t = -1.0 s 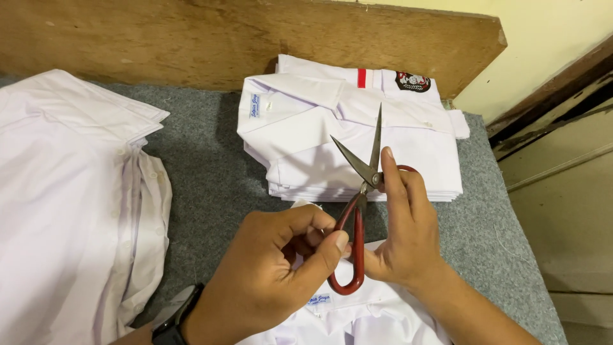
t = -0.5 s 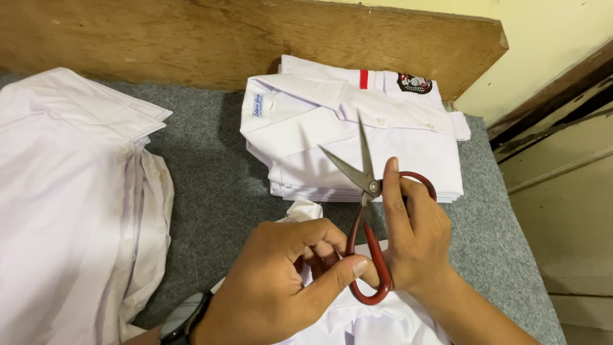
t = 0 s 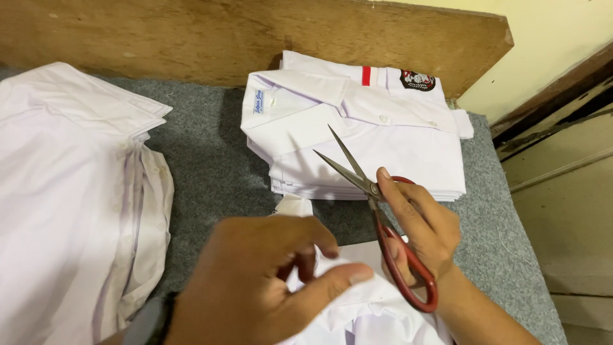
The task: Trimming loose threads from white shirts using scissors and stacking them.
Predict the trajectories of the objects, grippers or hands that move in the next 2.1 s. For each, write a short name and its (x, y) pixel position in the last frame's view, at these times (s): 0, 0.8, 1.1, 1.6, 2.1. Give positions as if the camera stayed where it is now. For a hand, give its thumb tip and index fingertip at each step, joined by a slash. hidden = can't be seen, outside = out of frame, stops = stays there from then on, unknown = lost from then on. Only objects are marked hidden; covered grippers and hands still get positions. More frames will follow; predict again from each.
red-handled scissors: (378, 203) (357, 190) (362, 192) (375, 193) (363, 200)
left hand: (360, 269)/(326, 261) (354, 259)/(308, 280) (364, 272)/(327, 280) (248, 241)/(233, 240) (271, 201)/(278, 217)
right hand: (397, 240)/(384, 179) (368, 226)/(378, 176) (348, 234)/(367, 165) (366, 231)/(368, 171) (365, 237)/(342, 182)

